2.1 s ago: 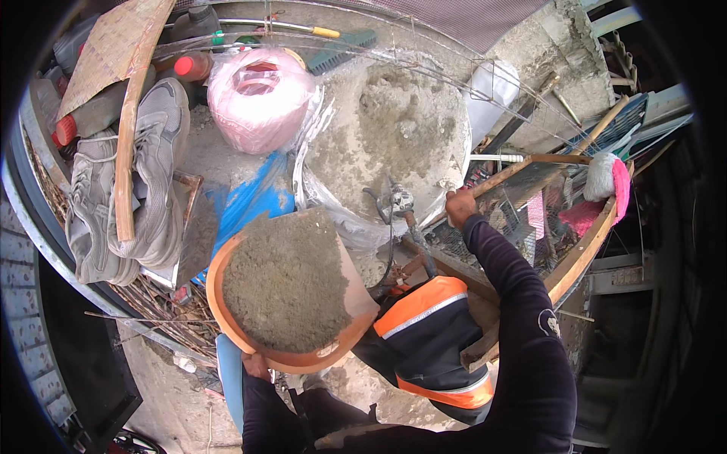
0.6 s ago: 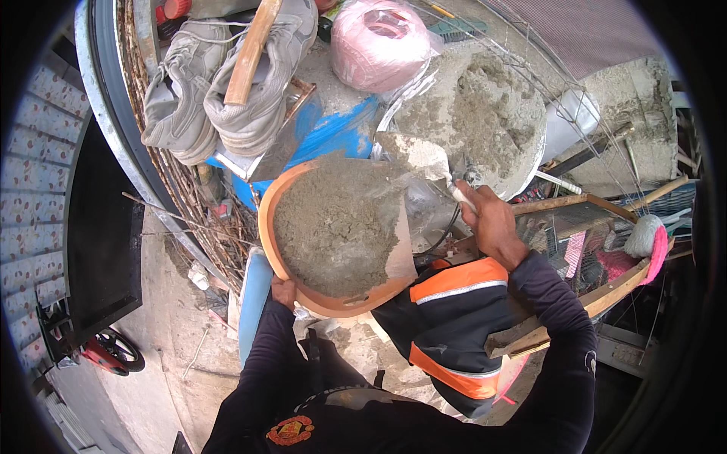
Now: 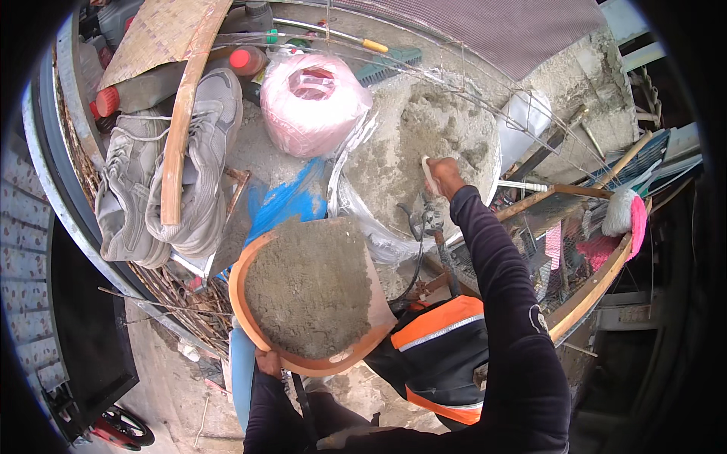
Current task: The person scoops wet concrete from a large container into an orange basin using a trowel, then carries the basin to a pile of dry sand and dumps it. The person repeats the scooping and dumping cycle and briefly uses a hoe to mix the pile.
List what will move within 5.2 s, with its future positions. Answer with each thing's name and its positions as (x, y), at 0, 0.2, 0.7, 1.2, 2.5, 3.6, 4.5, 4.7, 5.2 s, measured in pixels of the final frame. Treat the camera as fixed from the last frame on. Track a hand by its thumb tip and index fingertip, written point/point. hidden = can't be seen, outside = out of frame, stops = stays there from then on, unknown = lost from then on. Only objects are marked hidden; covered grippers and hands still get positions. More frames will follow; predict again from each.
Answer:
orange plastic scoop basin: (311, 297) (311, 296) (310, 297) (310, 295) (300, 298) (314, 425) outside outside outside
white-handled trowel: (427, 162) (419, 151) (435, 179) (447, 163) (444, 169) (444, 169) hidden hidden hidden
left hand: (273, 350)/(272, 341) (275, 350)/(276, 342) (274, 346)/(275, 340) (275, 346)/(274, 337) (275, 348)/(272, 343) outside outside outside outside
right hand: (425, 163)/(425, 173) (421, 148)/(418, 155) (446, 195)/(437, 190) (454, 179)/(462, 158) (367, 255)/(369, 270) (366, 383)/(372, 384) outside outside outside

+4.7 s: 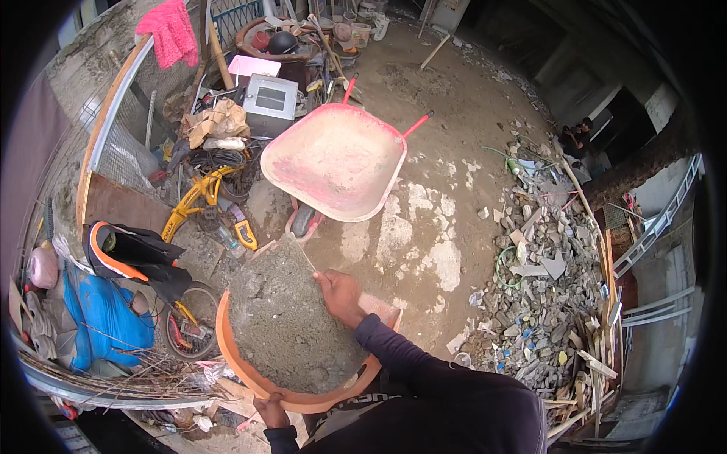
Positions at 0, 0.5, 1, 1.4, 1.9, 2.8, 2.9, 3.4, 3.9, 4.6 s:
orange plastic scoop basin: (298, 329) (431, 247) (480, 180) (489, 135) (479, 96) (458, 62) (457, 60) (452, 55) (429, 58) (448, 74)
left hand: (279, 397)/(268, 385) (383, 287)/(381, 280) (446, 193)/(443, 189) (466, 137)/(465, 135) (463, 99)/(462, 97) (447, 61)/(446, 62) (446, 59)/(445, 59) (440, 51)/(439, 51) (416, 50)/(416, 51) (430, 66)/(425, 68)
right hand: (316, 274)/(328, 285) (472, 215)/(471, 227) (513, 168)/(511, 180) (516, 132)/(515, 140) (497, 92)/(498, 98) (466, 59)/(467, 63) (467, 57)/(468, 61) (463, 54)/(464, 57) (437, 62)/(438, 63) (461, 78)/(462, 80)

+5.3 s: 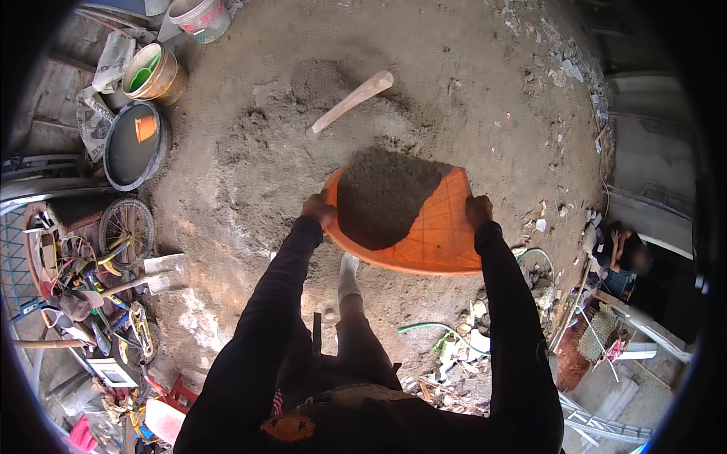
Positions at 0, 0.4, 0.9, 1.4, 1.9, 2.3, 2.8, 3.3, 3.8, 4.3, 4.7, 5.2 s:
orange plastic scoop basin: (402, 218) (367, 240) (301, 215) (291, 249) (223, 307) (263, 398) (328, 430) (333, 446) outside outside outside outside
left hand: (335, 212)/(329, 194) (296, 237)/(286, 213) (227, 219)/(225, 219) (214, 243)/(213, 238) (223, 362)/(224, 359) (280, 416)/(282, 412) (339, 429)/(336, 426) (349, 449)/(345, 445) outside outside outside outside
right hand: (468, 196)/(470, 206) (435, 222)/(434, 235) (358, 185)/(365, 194) (361, 225)/(365, 221) (410, 264)/(414, 264) (432, 324)/(433, 325) (291, 366)/(285, 353) (220, 373)/(221, 363) outside (228, 453)/(228, 451) outside outside

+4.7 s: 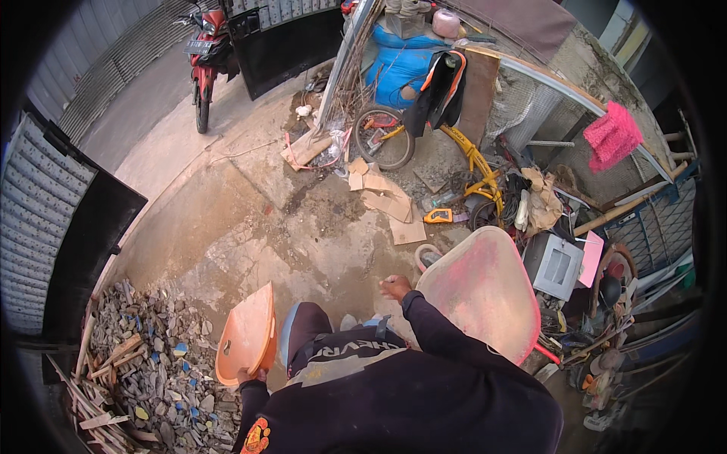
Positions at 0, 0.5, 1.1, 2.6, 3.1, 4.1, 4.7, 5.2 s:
orange plastic scoop basin: (248, 338) (235, 232) (342, 76) (425, 72) (432, 78) (391, 64) (404, 73) (407, 77)
left hand: (248, 364)/(255, 359) (233, 252)/(239, 252) (317, 97)/(321, 98) (409, 80)/(407, 85) (397, 79)/(397, 82) (359, 61)/(359, 58) (370, 68)/(372, 65) (373, 71)/(375, 69)
right hand: (382, 285)/(384, 285) (402, 282)/(400, 282) (415, 197)/(411, 198) (428, 193)/(425, 193) (440, 174)/(438, 175) (423, 176)/(422, 183) (467, 161)/(469, 164) (503, 49)/(502, 52)

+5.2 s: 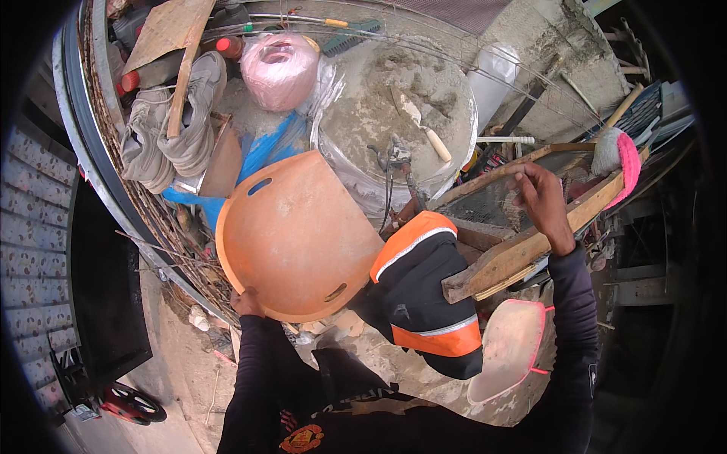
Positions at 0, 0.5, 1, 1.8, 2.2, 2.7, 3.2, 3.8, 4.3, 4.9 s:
orange plastic scoop basin: (296, 238) (297, 242) (301, 239) (304, 238) (305, 235) (307, 235) stops
white-handled trowel: (421, 124) (418, 125) (449, 101) (446, 120) (443, 122) (389, 143) (383, 135) (376, 111) (386, 131) (418, 141)
left hand: (253, 289)/(247, 276) (252, 299)/(245, 284) (251, 293)/(246, 279) (252, 293)/(249, 278) (254, 288)/(250, 270) (255, 283)/(252, 268) stops
right hand: (524, 178)/(514, 177) (437, 154)/(446, 152) (452, 133)/(464, 124) (443, 125)/(446, 132) (450, 133)/(449, 134) (426, 165)/(423, 148) (392, 147)/(395, 158) (375, 118)/(375, 129) (401, 150)/(407, 161) (422, 155)/(427, 163)

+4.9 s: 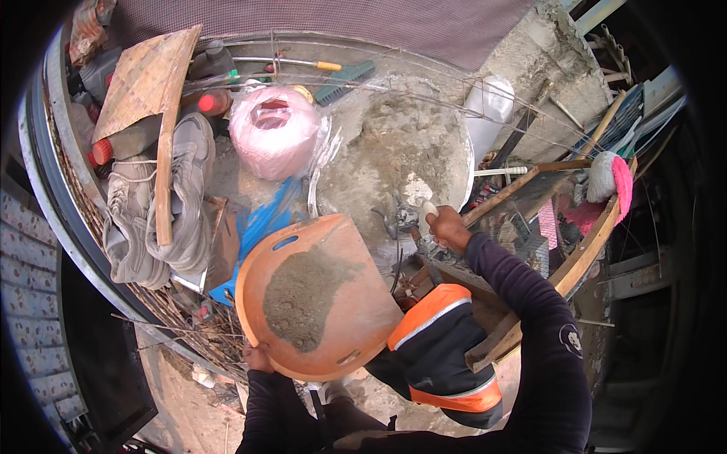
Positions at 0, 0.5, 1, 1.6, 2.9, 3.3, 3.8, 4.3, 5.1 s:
white-handled trowel: (421, 197) (400, 168) (404, 192) (477, 201) (429, 197) (384, 227) (465, 134) (434, 126) (434, 182)
right hand: (428, 214)/(432, 221) (396, 176)/(399, 184) (419, 210)/(415, 207) (472, 217)/(476, 221) (449, 220)/(442, 217) (426, 255)/(420, 236) (454, 142)/(461, 141) (438, 150)/(443, 134) (436, 196)/(436, 205)

